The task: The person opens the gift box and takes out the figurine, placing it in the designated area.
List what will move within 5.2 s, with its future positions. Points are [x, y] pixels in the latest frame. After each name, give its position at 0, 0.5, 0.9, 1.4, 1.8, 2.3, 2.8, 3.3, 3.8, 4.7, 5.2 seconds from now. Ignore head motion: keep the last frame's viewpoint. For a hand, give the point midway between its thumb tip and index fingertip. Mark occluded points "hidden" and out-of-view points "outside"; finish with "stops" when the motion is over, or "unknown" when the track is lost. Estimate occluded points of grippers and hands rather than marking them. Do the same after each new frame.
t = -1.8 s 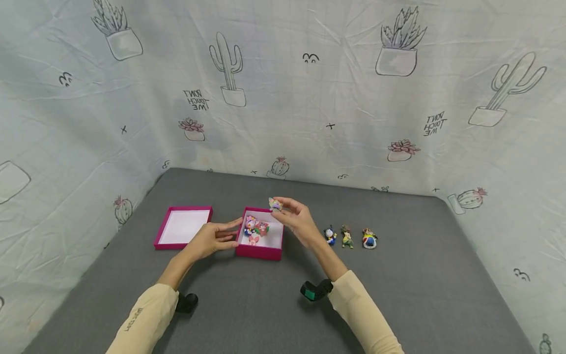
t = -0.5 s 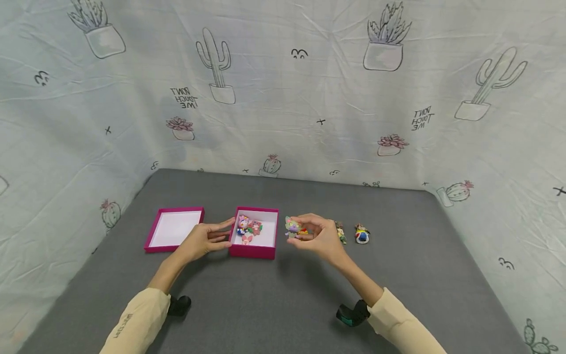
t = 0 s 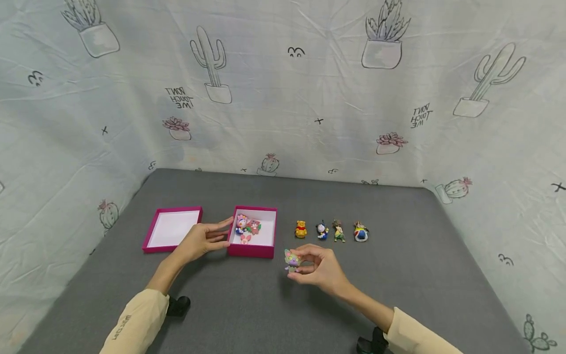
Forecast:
beige and lavender cat figurine: [292, 261] [303, 267] [303, 257] stops
right hand: [288, 267] [299, 274] [299, 264] [299, 259] [297, 260] [296, 259] [295, 262] [297, 257] [288, 230] [251, 225] [246, 235]

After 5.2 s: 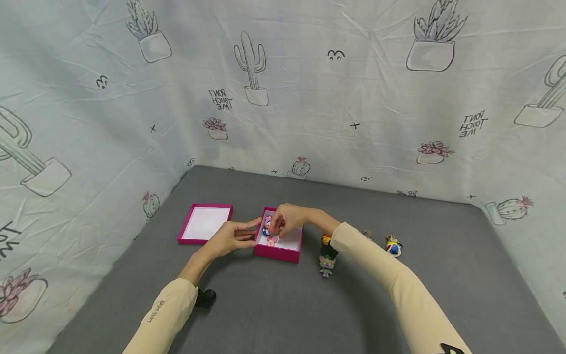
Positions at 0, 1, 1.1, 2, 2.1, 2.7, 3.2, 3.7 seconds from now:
pink and green figurine: [281, 232] [284, 234] [284, 234] [283, 236] [283, 236] [288, 226] [302, 218] [316, 223]
right hand: [272, 236] [281, 234] [282, 235] [278, 241] [278, 242] [281, 230] [296, 221] [312, 226]

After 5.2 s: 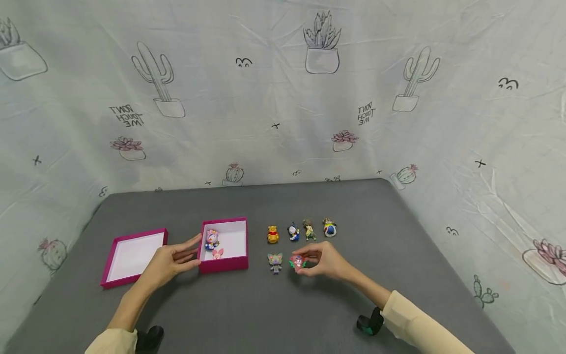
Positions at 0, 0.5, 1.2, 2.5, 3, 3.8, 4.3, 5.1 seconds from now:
right hand: [293, 266] [300, 260] [297, 258] [292, 232] [259, 222] [226, 228] [216, 242] [206, 259]

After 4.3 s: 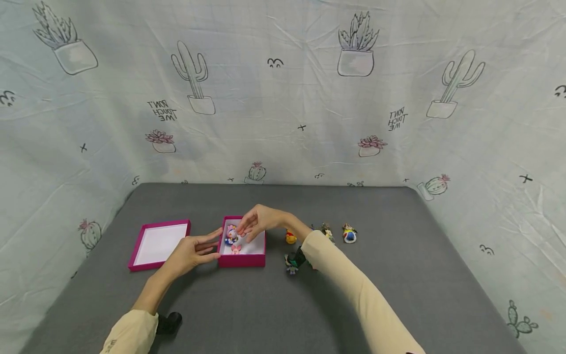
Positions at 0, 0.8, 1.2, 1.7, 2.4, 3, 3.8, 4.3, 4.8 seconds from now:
pink rabbit figurine in red: [236, 249] [236, 249] [240, 250] [245, 252] [249, 252] [247, 250] [245, 246] [244, 237] [253, 220]
right hand: [238, 238] [228, 254] [229, 254] [242, 251] [244, 250] [240, 245] [238, 252] [237, 241] [247, 223]

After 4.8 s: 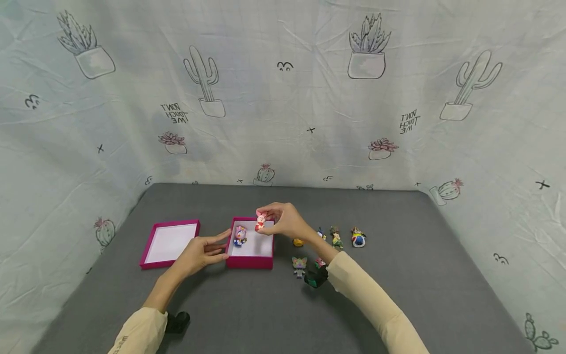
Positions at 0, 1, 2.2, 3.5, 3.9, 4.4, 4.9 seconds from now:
pink rabbit figurine in red: [261, 221] [307, 226] [341, 260] [343, 264] stops
right hand: [255, 223] [303, 228] [338, 263] [339, 267] [339, 264] [338, 243] [287, 217]

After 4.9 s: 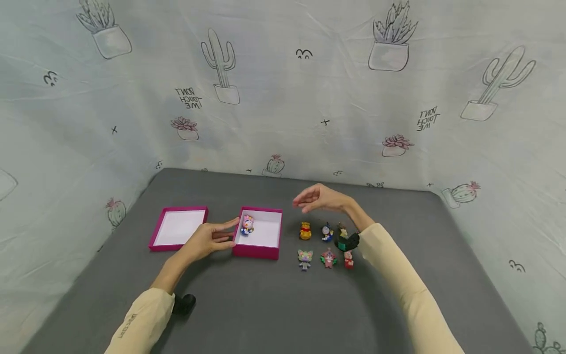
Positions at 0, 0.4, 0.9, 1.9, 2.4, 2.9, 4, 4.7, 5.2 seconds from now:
pink, white and blue figurine: [247, 225] [247, 225] [246, 226] [271, 244] [271, 244] [269, 242] [265, 242] [260, 237] [256, 228]
right hand: [297, 208] [257, 215] [244, 229] [251, 231] [257, 238] [252, 237] [261, 249] [255, 243] [249, 234]

